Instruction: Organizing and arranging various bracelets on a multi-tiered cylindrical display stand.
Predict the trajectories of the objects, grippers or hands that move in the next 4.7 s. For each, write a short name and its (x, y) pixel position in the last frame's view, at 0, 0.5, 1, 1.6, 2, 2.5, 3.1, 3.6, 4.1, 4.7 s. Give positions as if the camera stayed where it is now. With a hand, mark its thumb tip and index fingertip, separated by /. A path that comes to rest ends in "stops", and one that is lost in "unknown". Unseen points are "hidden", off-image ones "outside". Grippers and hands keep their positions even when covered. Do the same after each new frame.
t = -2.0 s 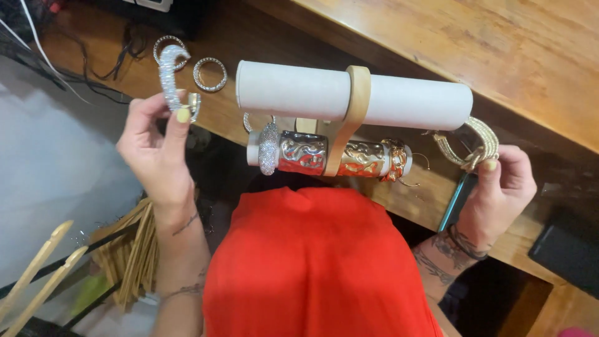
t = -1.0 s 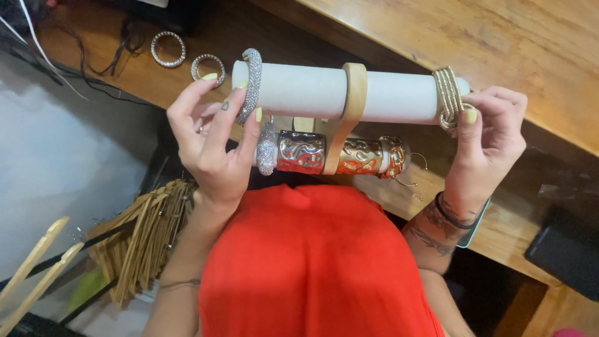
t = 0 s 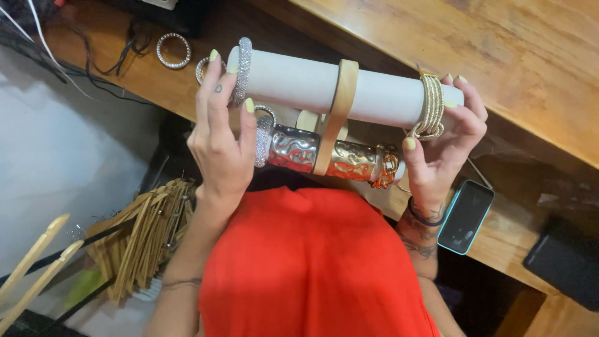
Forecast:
silver glitter cuff bracelet: (242, 72) (238, 59) (236, 80) (241, 80) (239, 83) (242, 83) (250, 87) (273, 87) (312, 98) (324, 99)
gold rope knot bracelet: (430, 107) (426, 105) (427, 105) (432, 106) (430, 105) (431, 111) (418, 112) (415, 111) (411, 110) (406, 107)
tiered bracelet display stand: (339, 110) (337, 108) (341, 113) (348, 115) (348, 116) (355, 118) (358, 117) (358, 116) (356, 116) (353, 114)
left hand: (242, 101)/(232, 75) (234, 84)/(222, 35) (225, 81)/(251, 61) (212, 87)/(253, 58) (210, 75)/(259, 63) (225, 104)/(237, 48) (271, 98)/(261, 48) (290, 109)/(290, 48) (304, 126)/(338, 52) (312, 127)/(356, 52)
right hand: (411, 140)/(448, 108) (440, 135)/(447, 108) (438, 133)/(447, 109) (443, 135)/(456, 110) (439, 136)/(456, 110) (444, 139)/(457, 116) (388, 128)/(428, 89) (383, 129)/(425, 90) (380, 131)/(423, 87) (375, 130)/(417, 86)

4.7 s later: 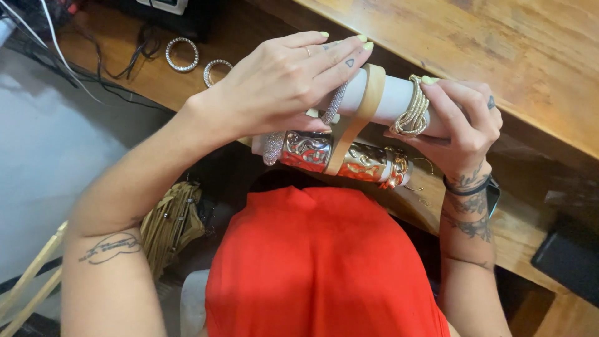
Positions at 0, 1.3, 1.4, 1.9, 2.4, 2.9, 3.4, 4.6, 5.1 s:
silver glitter cuff bracelet: (335, 99) (326, 96) (326, 97) (320, 91) (311, 91) stops
gold rope knot bracelet: (414, 107) (386, 93) (386, 94) (382, 94) stops
silver rhinestone bracelet: (218, 74) (218, 74) (218, 74) (218, 74) (218, 74) (222, 74) (235, 77) (252, 94) (257, 91)
gold beaded bracelet: hidden hidden hidden hidden hidden (414, 153) (475, 118) (483, 101) (479, 104)
tiered bracelet display stand: (362, 114) (354, 108) (354, 108) (349, 105) (362, 116) (362, 116) (362, 116) (354, 118) (354, 114)
left hand: (322, 127)/(366, 53) (324, 124)/(356, 42) (326, 128)/(359, 42) (315, 114)/(340, 48) (238, 111)/(236, 55) (227, 88)/(223, 88) (229, 99)/(226, 95) (282, 118)/(246, 90) (260, 122)/(249, 82)
right hand: (385, 129)/(425, 86) (367, 127)/(403, 49) (368, 128)/(403, 47) (378, 132)/(403, 48) (449, 161)/(444, 171) (425, 161)/(426, 163) (475, 146)/(477, 136) (467, 118)/(489, 94) (463, 124)/(490, 104)

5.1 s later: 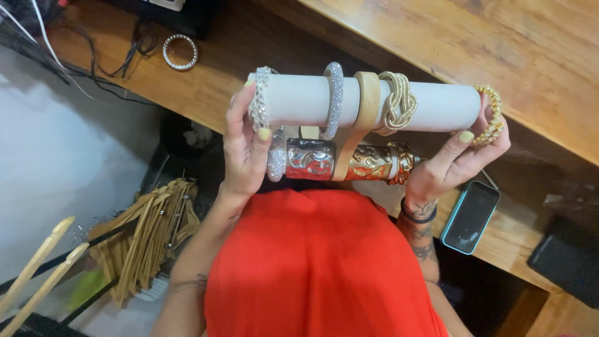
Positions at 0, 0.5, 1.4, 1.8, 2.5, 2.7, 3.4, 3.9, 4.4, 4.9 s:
silver rhinestone bracelet: (261, 98) (243, 95) (258, 102) (285, 104) (291, 98) (288, 109) (283, 99) (281, 94) (294, 105) (294, 105)
gold beaded bracelet: (489, 115) (470, 112) (446, 119) (425, 127) (417, 131) (414, 128) (409, 124) (411, 117) (420, 130) (420, 130)
thin gold bow bangle: (419, 179) (419, 179) (419, 179) (419, 179) (419, 179) (419, 179) (419, 179) (419, 179) (419, 179) (420, 159)
tiered bracelet display stand: (360, 123) (341, 122) (358, 129) (348, 134) (355, 139) stops
left hand: (264, 131)/(252, 88) (270, 117)/(242, 66) (272, 122)/(253, 72) (295, 130)/(283, 67) (301, 125)/(297, 32) (298, 129)/(293, 75) (295, 139)/(286, 53) (282, 112)/(287, 55) (232, 102)/(214, 28) (244, 107)/(240, 90)
right hand: (472, 135)/(500, 115) (460, 134)/(487, 101) (400, 143)/(461, 95) (390, 149)/(442, 95) (416, 160)/(438, 86) (385, 153)/(425, 107) (376, 163)/(422, 94) (384, 130)/(420, 82) (524, 189)/(497, 175) (397, 164)/(409, 166)

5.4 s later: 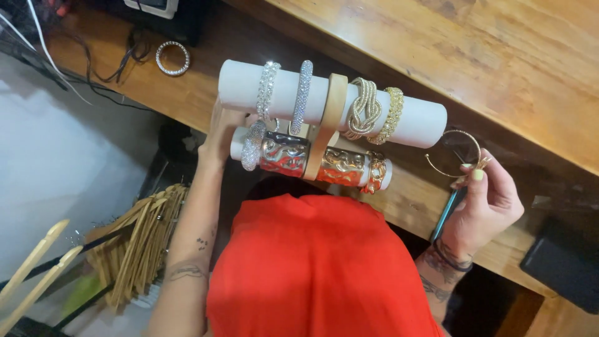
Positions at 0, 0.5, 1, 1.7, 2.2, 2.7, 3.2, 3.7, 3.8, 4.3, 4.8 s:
thin gold bow bangle: (455, 154) (470, 138) (468, 137) (439, 131) (434, 126) (429, 126) (429, 126) (429, 126) (429, 126) (429, 130) (425, 102)
silver rhinestone bracelet: (248, 116) (243, 109) (248, 119) (222, 100) (197, 80) (245, 75) (259, 74) (263, 79) (263, 82) (259, 88) (260, 91)
left hand: (263, 107)/(252, 104) (234, 97)/(232, 95) (248, 114)/(236, 99) (260, 127)/(261, 102) (208, 88)/(183, 60) (249, 94)/(238, 40) (260, 98)/(247, 38) (261, 92)/(261, 57) (257, 91)/(267, 56) (238, 88)/(264, 56) (237, 91)/(263, 63)
right hand: (477, 166)/(485, 152) (492, 161)/(504, 147) (484, 158)/(497, 151) (439, 145)/(450, 139) (430, 137)/(448, 126) (446, 156)/(469, 114) (432, 149)/(463, 109) (395, 153)/(457, 112) (392, 148)/(449, 114) (418, 136)/(440, 100) (434, 99)/(439, 67)

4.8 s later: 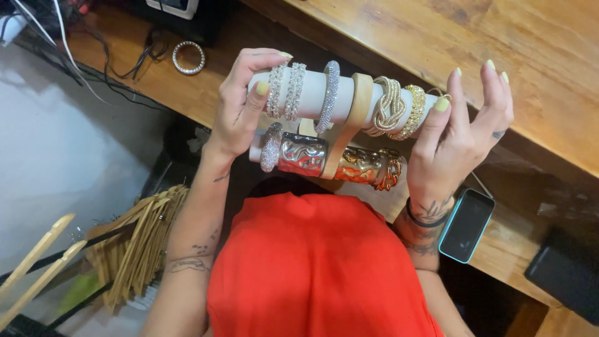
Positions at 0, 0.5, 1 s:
thin gold bow bangle: (438, 105) (441, 114) (443, 117)
left hand: (262, 85)/(284, 61) (245, 97)/(271, 51) (272, 116)/(259, 77)
right hand: (448, 101)/(452, 71) (449, 128)/(469, 94) (494, 171)/(510, 151)

